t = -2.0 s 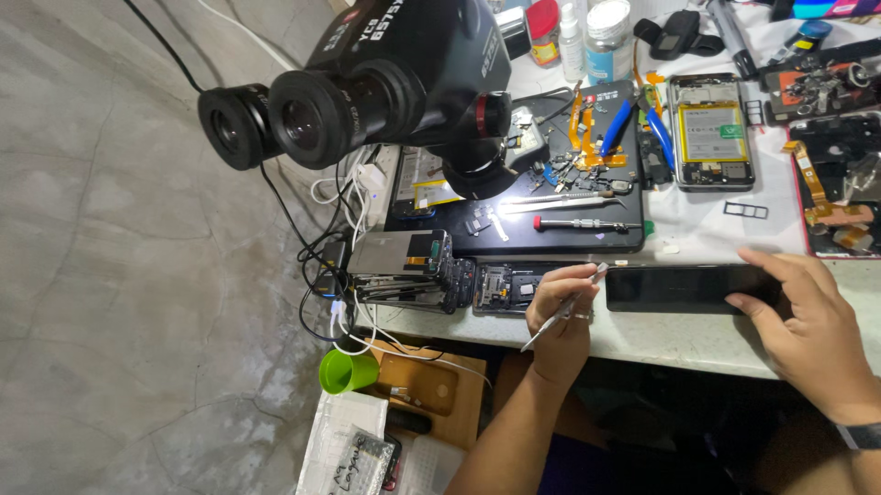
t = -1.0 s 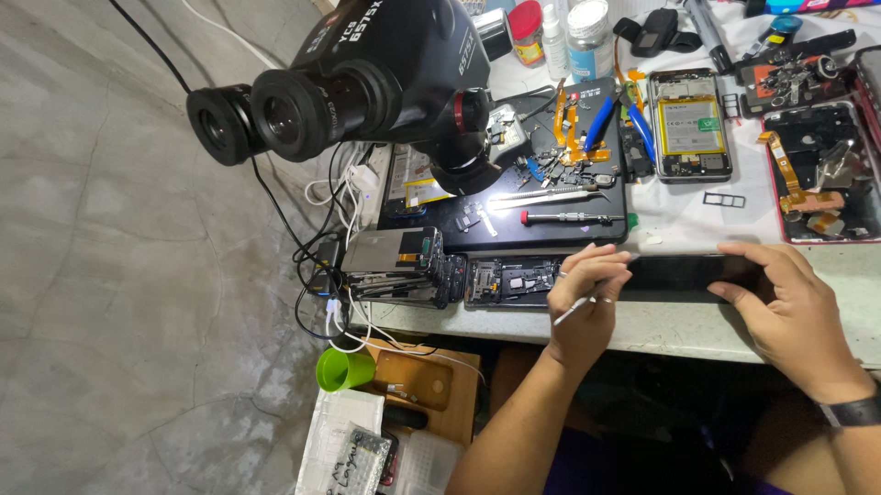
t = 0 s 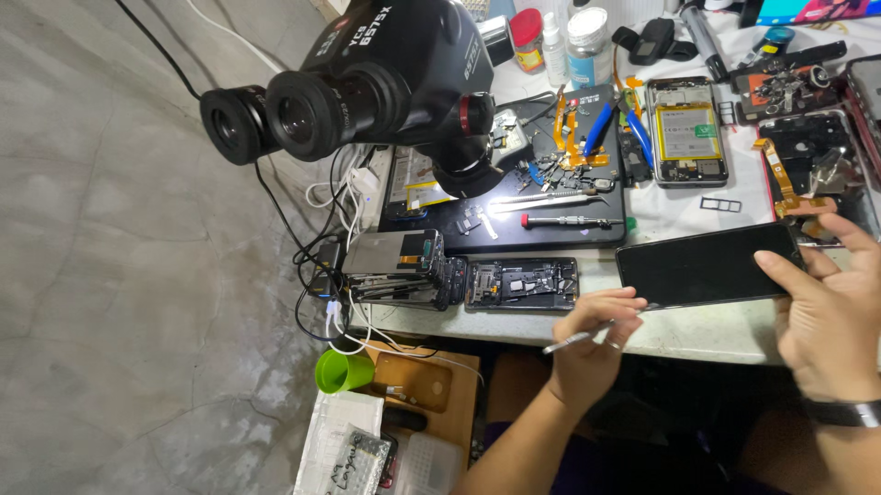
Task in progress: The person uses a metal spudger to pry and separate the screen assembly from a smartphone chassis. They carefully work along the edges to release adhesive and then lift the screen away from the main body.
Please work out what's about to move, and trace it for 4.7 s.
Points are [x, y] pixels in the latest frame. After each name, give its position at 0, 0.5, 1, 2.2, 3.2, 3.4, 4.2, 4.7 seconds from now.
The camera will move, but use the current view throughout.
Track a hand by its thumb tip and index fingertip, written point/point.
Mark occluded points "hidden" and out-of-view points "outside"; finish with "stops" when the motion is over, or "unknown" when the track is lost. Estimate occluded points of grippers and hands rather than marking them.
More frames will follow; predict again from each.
black phone screen assembly: [709, 265] [718, 284] [640, 252] [687, 269] [695, 275] stops
thin flat metal spudger: [595, 330] [636, 309] [575, 267] [552, 292] [589, 301] [582, 295] [597, 300] [594, 301]
left hand: [639, 317]/[631, 313] [672, 324]/[656, 309] [589, 257]/[592, 256] [578, 282]/[575, 278] [621, 280]/[612, 276] [616, 274]/[608, 271] [624, 277]/[621, 274] [621, 284]/[621, 278]
right hand: [764, 262]/[816, 221] [709, 262]/[706, 232] [740, 265]/[749, 226] [760, 253]/[742, 241] [730, 284]/[734, 243] [728, 285]/[740, 224] [732, 283]/[737, 239] [735, 286]/[741, 263]

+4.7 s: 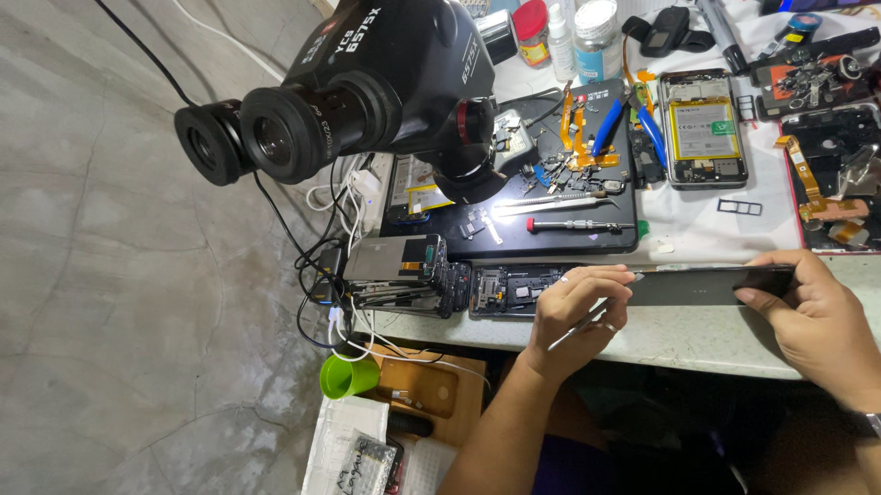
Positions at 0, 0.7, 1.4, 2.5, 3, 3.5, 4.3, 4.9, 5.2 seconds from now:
black phone screen assembly: [705, 286] [706, 278] [708, 277] [722, 280] [704, 276] [698, 287] [712, 279] [720, 273] [719, 273]
thin flat metal spudger: [593, 313] [597, 314] [608, 310] [656, 315] [612, 316] [581, 315] [555, 281] [566, 290] [567, 291]
left hand: [622, 295]/[622, 290] [629, 295]/[629, 293] [640, 296]/[642, 295] [685, 309]/[688, 298] [635, 309]/[638, 297] [607, 292]/[603, 293] [591, 268]/[586, 266] [603, 276]/[597, 270] [604, 276]/[598, 272]
right hand: [743, 294]/[750, 271] [741, 297]/[747, 276] [740, 298]/[746, 275] [736, 299]/[742, 277] [737, 296]/[743, 275] [738, 297]/[744, 275] [755, 283]/[768, 241] [769, 277]/[781, 244] [765, 277]/[779, 245]

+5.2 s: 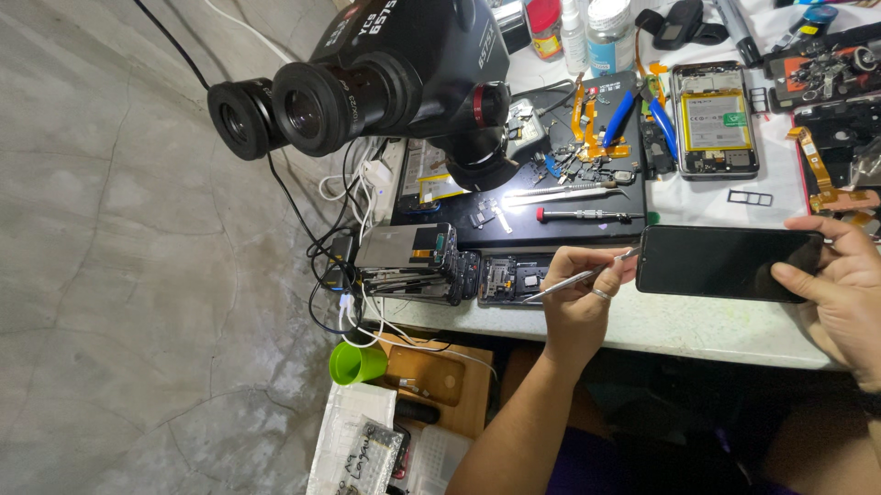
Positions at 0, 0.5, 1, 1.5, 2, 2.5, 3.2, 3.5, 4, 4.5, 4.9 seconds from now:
black phone screen assembly: [730, 264] [726, 266] [725, 268] [760, 247] [725, 286] [722, 283] [734, 287] [738, 285] [730, 282] [727, 281] [721, 279]
thin flat metal spudger: [580, 276] [579, 276] [579, 277] [710, 328] [562, 204] [575, 198] stops
round-handled metal blade tool: [556, 191] [556, 191] [556, 191] [556, 191] [556, 191] [556, 191] [556, 191] [556, 191] [556, 191] [567, 184] [586, 170]
left hand: [616, 263]/[610, 259] [614, 261]/[608, 257] [615, 264]/[611, 260] [665, 316]/[673, 313] [538, 224]/[548, 206] [540, 208]/[560, 195] [522, 214]/[533, 202] [492, 227]/[494, 216] [523, 197]/[530, 192] [521, 193]/[525, 189] [529, 199]/[537, 188]
right hand: [777, 267]/[791, 236] [775, 269]/[788, 235] [776, 273]/[794, 236] [808, 270]/[838, 232] [772, 286]/[788, 264] [764, 284]/[785, 262] [776, 289]/[792, 267] [778, 290]/[791, 274] [773, 287]/[790, 265] [772, 284]/[790, 259] [767, 284]/[786, 258]

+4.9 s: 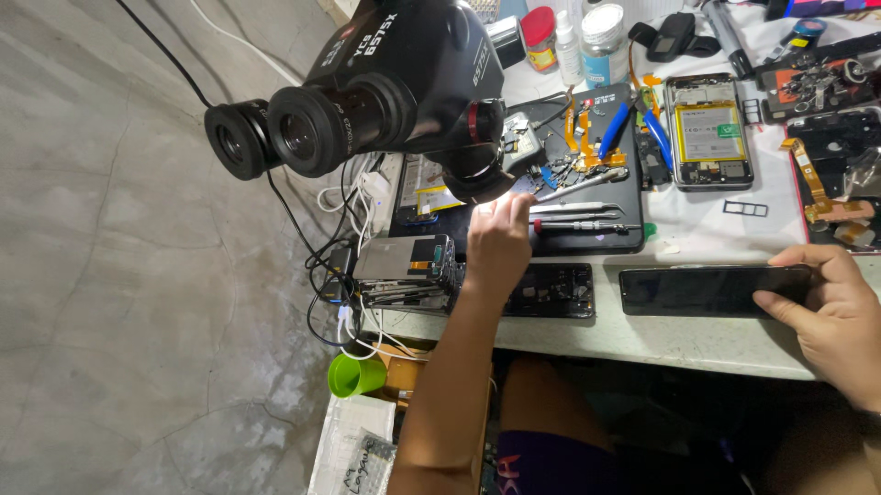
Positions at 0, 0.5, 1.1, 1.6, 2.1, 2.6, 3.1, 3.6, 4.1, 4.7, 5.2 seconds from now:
black phone screen assembly: [714, 290] [716, 289] [718, 288] [717, 289] [719, 290] [716, 287] [716, 287] [712, 290] [693, 283] [699, 278] [704, 282]
round-handled metal blade tool: [575, 186] [572, 214] [567, 281] [589, 290] [593, 293] [597, 274] [597, 256] [600, 268] [593, 307] [593, 324] [596, 254]
left hand: [522, 212]/[530, 201] [584, 262]/[578, 236] [610, 276]/[598, 265] [626, 282]/[619, 276] [631, 282]/[622, 278] [629, 271]/[624, 265] [635, 263]/[627, 252] [634, 271]/[626, 260] [631, 292]/[622, 287] [621, 299]/[621, 299] [626, 271]/[618, 255]
right hand: [760, 295]/[778, 270] [757, 293]/[779, 267] [757, 290]/[776, 263] [756, 292]/[777, 270] [755, 296]/[776, 269] [752, 295]/[774, 273] [753, 293]/[774, 270] [750, 297]/[771, 269] [723, 291]/[749, 279] [667, 298]/[671, 281] [669, 299]/[673, 284]

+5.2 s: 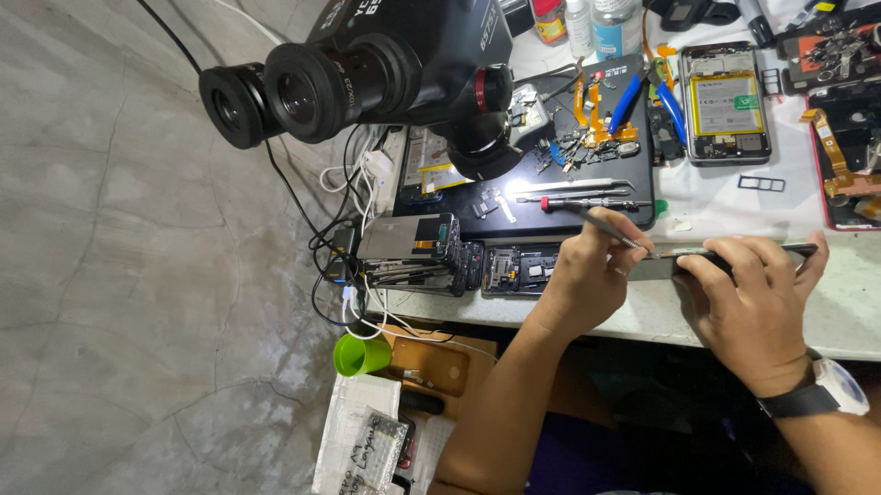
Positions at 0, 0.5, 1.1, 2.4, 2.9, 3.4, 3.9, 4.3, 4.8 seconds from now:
round-handled metal blade tool: [610, 228] [593, 278] [609, 295] [606, 242] [610, 224] [616, 239] [619, 202] [610, 267] [608, 210]
left hand: [639, 248]/[631, 231] [635, 263]/[630, 261] [642, 270]/[637, 269] [635, 247]/[635, 237] [638, 241]/[633, 225] [640, 247]/[638, 236] [647, 231]/[636, 209] [648, 260]/[638, 253] [650, 233]/[631, 215]

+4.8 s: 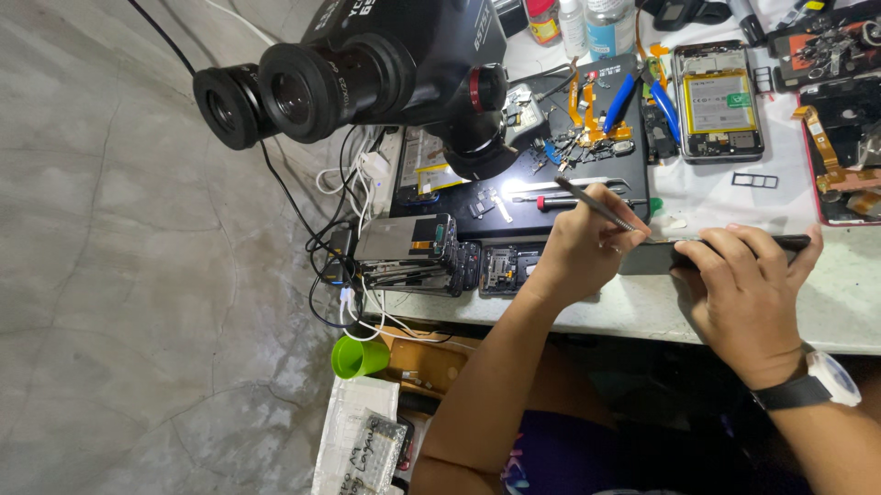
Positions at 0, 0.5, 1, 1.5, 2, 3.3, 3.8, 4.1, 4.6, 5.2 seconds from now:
black phone screen assembly: [712, 253] [711, 254] [689, 239] [684, 245] [729, 262] [707, 249] [700, 245] stops
round-handled metal blade tool: [602, 209] [580, 232] [551, 265] [603, 277] [647, 301] [575, 270] [591, 266] [593, 262] [594, 256] [596, 256]
left hand: [643, 231]/[624, 214] [622, 240]/[604, 226] [594, 251]/[584, 242] [653, 275]/[642, 262] [679, 298]/[686, 296] [619, 253]/[615, 245] [629, 246]/[626, 239] [627, 238]/[626, 230] [630, 235]/[629, 229] [635, 237]/[632, 232]
right hand: [684, 270]/[686, 249] [683, 271]/[685, 244] [716, 255]/[717, 244] [703, 266]/[697, 256] [742, 293]/[762, 241] [742, 249]/[735, 227] [714, 267]/[703, 229] [680, 283]/[695, 223] stops

